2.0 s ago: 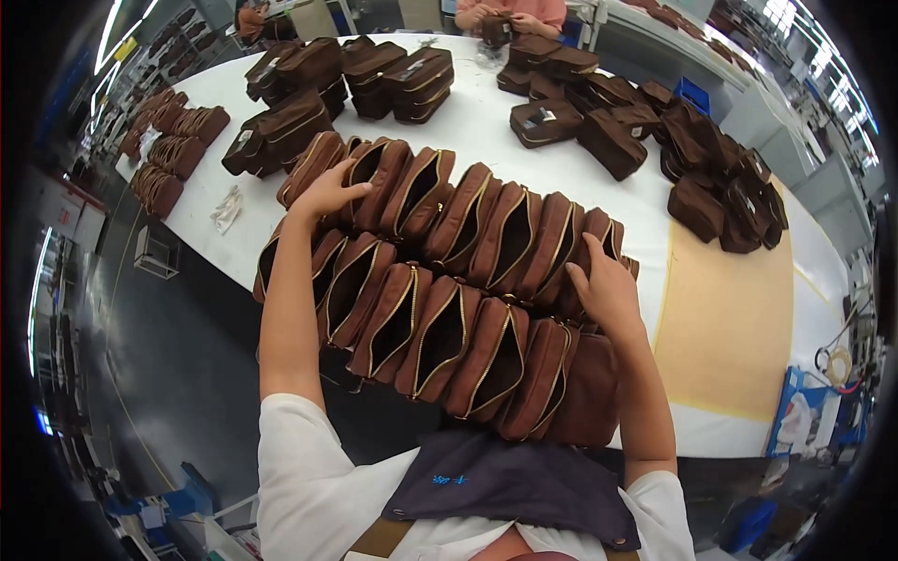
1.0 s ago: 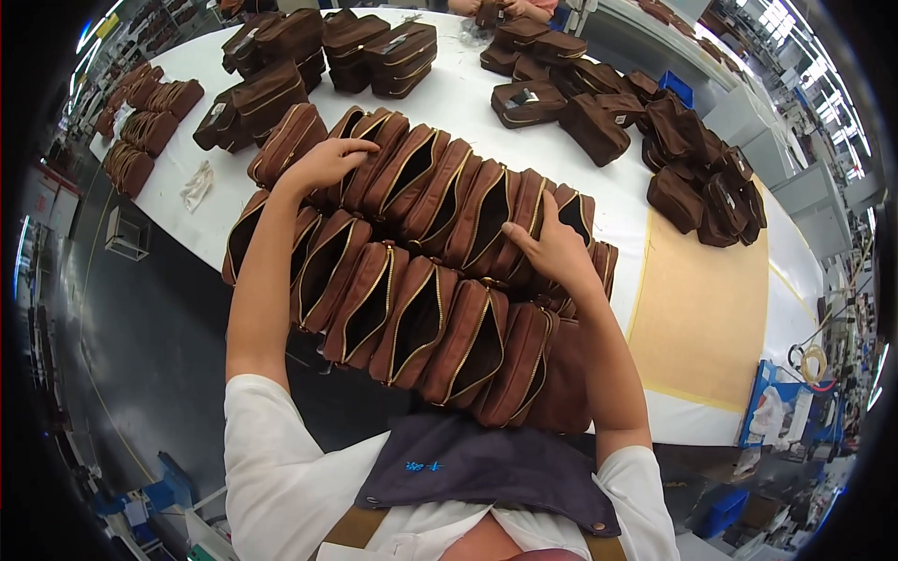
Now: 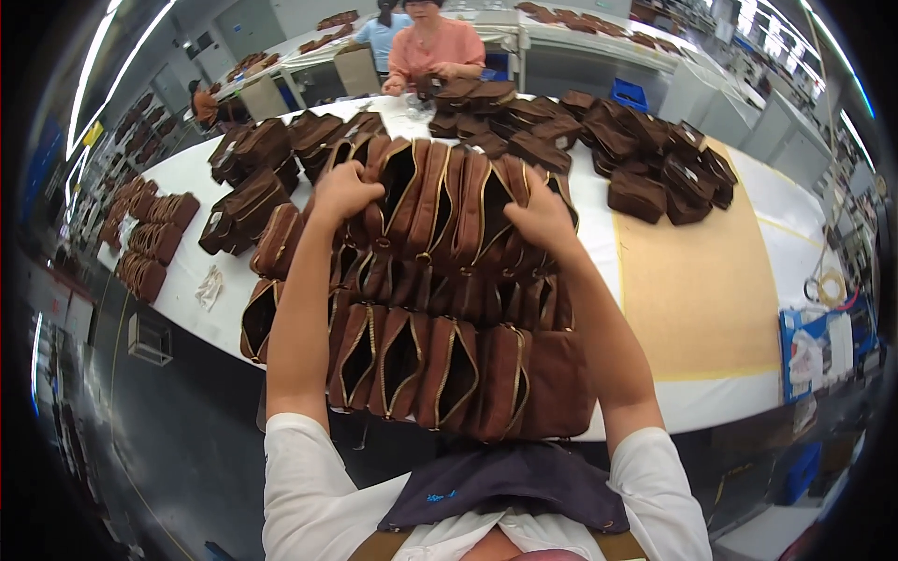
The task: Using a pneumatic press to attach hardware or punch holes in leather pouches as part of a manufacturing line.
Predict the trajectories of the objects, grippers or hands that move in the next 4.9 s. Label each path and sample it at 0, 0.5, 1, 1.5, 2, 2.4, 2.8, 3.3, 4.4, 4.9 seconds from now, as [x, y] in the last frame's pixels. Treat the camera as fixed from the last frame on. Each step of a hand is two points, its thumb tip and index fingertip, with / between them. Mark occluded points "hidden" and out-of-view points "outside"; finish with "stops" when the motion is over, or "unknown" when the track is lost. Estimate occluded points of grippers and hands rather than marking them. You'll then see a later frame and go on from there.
row of brown zippered pouches: [443, 203] [669, 252] [738, 294] stops
brown zippered pouch: [276, 240] [276, 240] [276, 240] [276, 240] [276, 240] [276, 244] [286, 241] [518, 175] hidden hidden
left hand: [375, 192]/[360, 186] [643, 229]/[623, 214] [730, 293]/[716, 282] [735, 323]/[736, 302] [620, 429]/[617, 400] [267, 262]/[256, 247] [279, 253]/[265, 244] [505, 229]/[512, 217] [330, 380]/[325, 369] [284, 344]/[273, 315]
right hand: [507, 206]/[518, 160] [727, 269]/[732, 235] [781, 301]/[781, 272] [772, 303]/[776, 288] [676, 327]/[671, 323] [611, 357]/[615, 348] [600, 364]/[619, 357] [613, 253]/[599, 246] [695, 299]/[697, 289] [579, 369]/[587, 350]

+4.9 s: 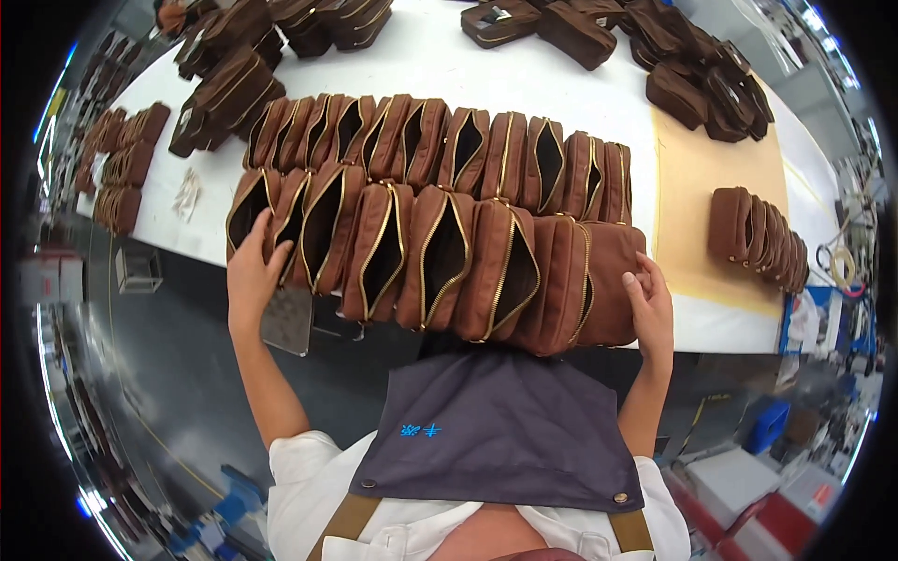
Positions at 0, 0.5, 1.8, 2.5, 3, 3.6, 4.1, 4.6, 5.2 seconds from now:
row of brown zippered pouches: [435, 259] [408, 256] [507, 289] [718, 356] [740, 311] [744, 309] [755, 312] stops
brown zippered pouch: hidden hidden hidden [600, 294] [600, 294] [600, 294] [600, 294] [592, 290] [580, 285]
left hand: [281, 242]/[265, 209] [269, 247]/[278, 200] [400, 289]/[394, 297] [703, 338]/[695, 337] [735, 334]/[741, 314] [740, 332]/[748, 310] [681, 355]/[680, 339] [542, 321]/[545, 310] [556, 290]/[559, 271]
right hand: [623, 279]/[631, 259] [516, 299]/[559, 240] [627, 340]/[663, 278] [757, 397]/[779, 366] [774, 334]/[787, 322] [782, 324]/[791, 319] [742, 328]/[745, 310] [614, 303]/[613, 286] [569, 304]/[561, 290]

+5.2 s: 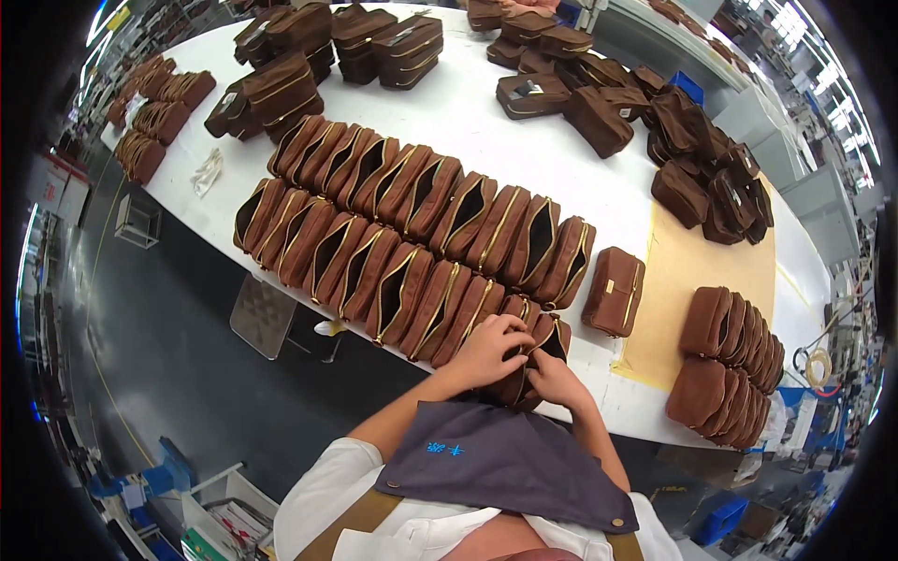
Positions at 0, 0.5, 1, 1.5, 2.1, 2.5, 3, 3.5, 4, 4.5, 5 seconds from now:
long row of brown zippered pouches: [428, 196] [428, 196] [428, 196] [429, 199] [434, 205] [454, 202] [475, 195] [607, 231] [747, 334] stops
brown zippered pouch: [613, 292] [599, 285] [604, 259] [582, 236] hidden hidden hidden hidden hidden hidden hidden
brown zippered pouch: [544, 353] [535, 359] [557, 370] [557, 370] hidden hidden hidden hidden hidden hidden hidden
left hand: [522, 354]/[528, 337] [511, 355]/[515, 339] [342, 160]/[342, 148] [330, 155]/[318, 136] [358, 179]/[338, 174] [386, 159]/[375, 161] [409, 157]/[404, 164] [522, 179]/[519, 186] [728, 307]/[714, 304] [756, 313]/[731, 297] [746, 322]/[742, 296]
right hand: [532, 370]/[528, 355] [601, 289]/[616, 289] [586, 260]/[603, 261] [544, 242]/[565, 234] [509, 241]/[553, 235] [532, 225]/[559, 223] [549, 217]/[560, 213] [686, 261]/[686, 250] [788, 349]/[787, 339] stops

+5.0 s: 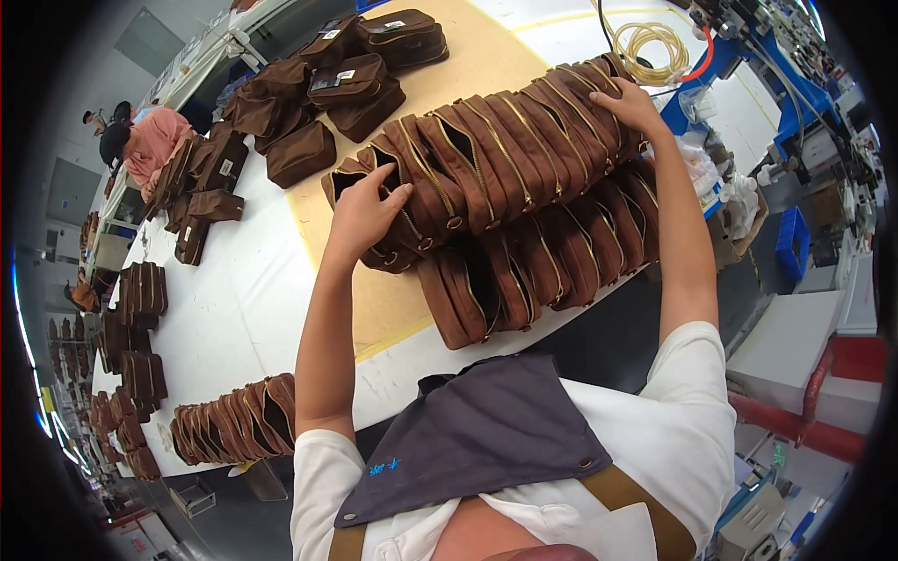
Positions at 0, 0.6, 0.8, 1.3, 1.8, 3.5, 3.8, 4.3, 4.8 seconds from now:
brown zippered pouch: [345, 196] [328, 209] [316, 232] [300, 237] [330, 225] [357, 248] stops
brown zippered pouch: hidden [379, 200] [361, 213] [339, 217] [369, 209] stops
left hand: [411, 186]/[390, 165] [349, 186]/[352, 177] [327, 205]/[328, 194] [315, 208]/[317, 198] [315, 196]/[318, 189] [386, 325]/[376, 309] [254, 462]/[256, 452] [210, 421]/[197, 418] [216, 429]/[204, 419]
right hand: [590, 95]/[604, 84] [605, 87]/[619, 70] [615, 87]/[624, 72] [425, 241]/[408, 232] [442, 283]/[431, 276] [383, 216]/[371, 194] [337, 384]/[325, 371] [290, 421]/[275, 384] [281, 428]/[269, 382]

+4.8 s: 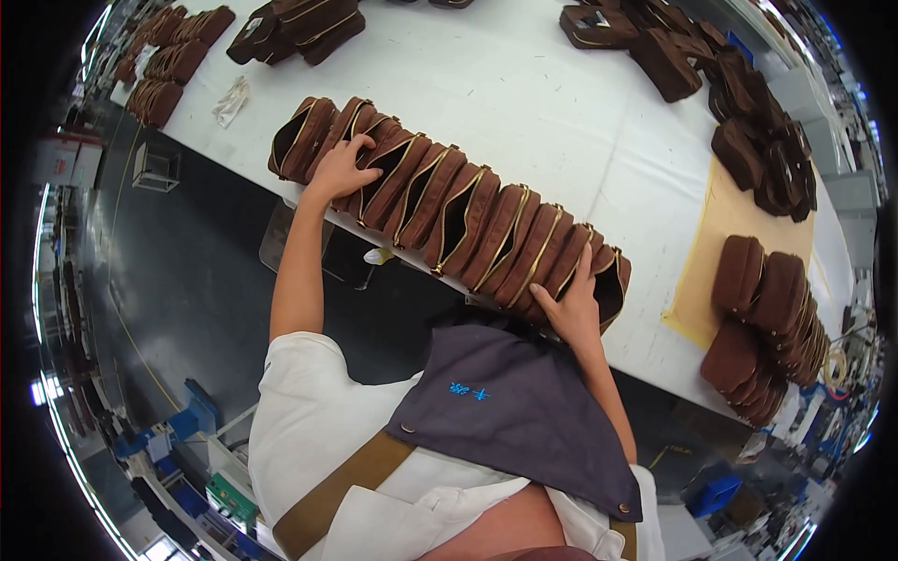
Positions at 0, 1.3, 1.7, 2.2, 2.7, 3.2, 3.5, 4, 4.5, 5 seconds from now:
long row of brown zippered pouches: [463, 217] [664, 399] [727, 427] [756, 387] [749, 382] [756, 380] [769, 395] stops
brown zippered pouch: hidden [670, 347] [743, 404] [781, 380] [775, 373] [768, 369] [770, 372] [730, 363] [722, 339] [731, 353]
brown zippered pouch: hidden hidden hidden hidden hidden [745, 372] [755, 370] [765, 385] [761, 383] [753, 379]
left hand: [376, 171]/[369, 143] [647, 354]/[661, 327] [727, 413]/[735, 387] [762, 398]/[768, 364] [757, 380]/[764, 352] [752, 362]/[757, 348] [759, 364]/[761, 349] [714, 351]/[723, 333] [713, 360]/[727, 346] [724, 362]/[735, 352]
right hand: [539, 287]/[592, 244] [688, 448]/[728, 430] [746, 470]/[774, 451] [781, 413]/[799, 394] [785, 392]/[795, 382] [789, 403]/[799, 397] [749, 419]/[767, 405] [742, 414]/[759, 391] [743, 420]/[757, 398] [719, 401]/[748, 381]

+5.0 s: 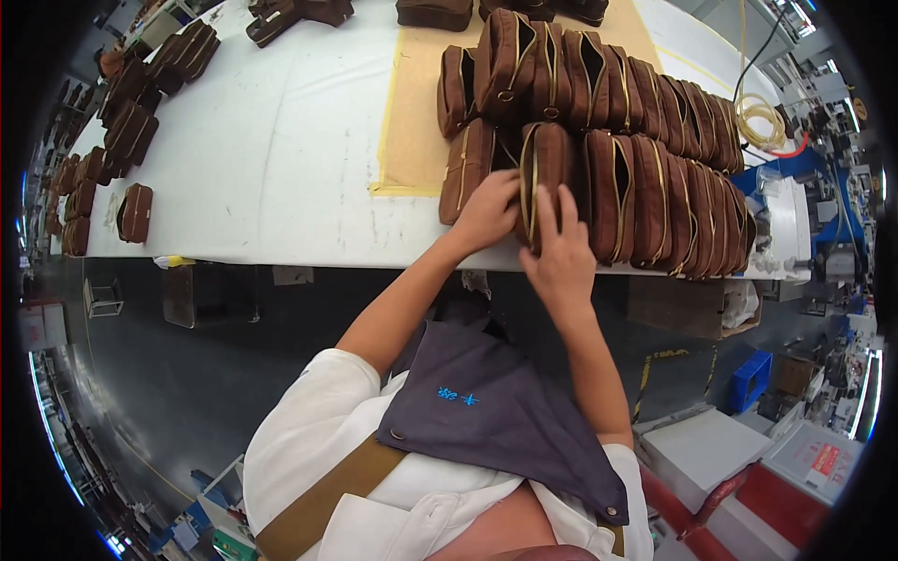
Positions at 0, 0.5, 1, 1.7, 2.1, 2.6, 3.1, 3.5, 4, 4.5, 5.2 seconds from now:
brown zippered pouch: [135, 213] [135, 213] [135, 213] [174, 169] [294, 205] [273, 229] [479, 367] [565, 360] [658, 311] [691, 316] [684, 318]
left hand: [513, 197]/[523, 175] [489, 183]/[482, 161] [180, 208]/[176, 201] [186, 187]/[183, 180] [285, 239]/[293, 217] [276, 244]/[289, 229] [472, 382]/[485, 371] [580, 368]/[582, 363] [662, 316]/[657, 309] [676, 322]/[671, 316] [687, 314]/[673, 307]
right hand: [534, 247]/[545, 192] [567, 210]/[599, 185] [602, 232]/[638, 231] [326, 195]/[336, 188] [345, 185]/[333, 184] [338, 214]/[335, 212] [525, 377]/[521, 369] [588, 374]/[584, 372] [669, 318]/[674, 305] [690, 335]/[699, 317] [705, 215]/[710, 203]

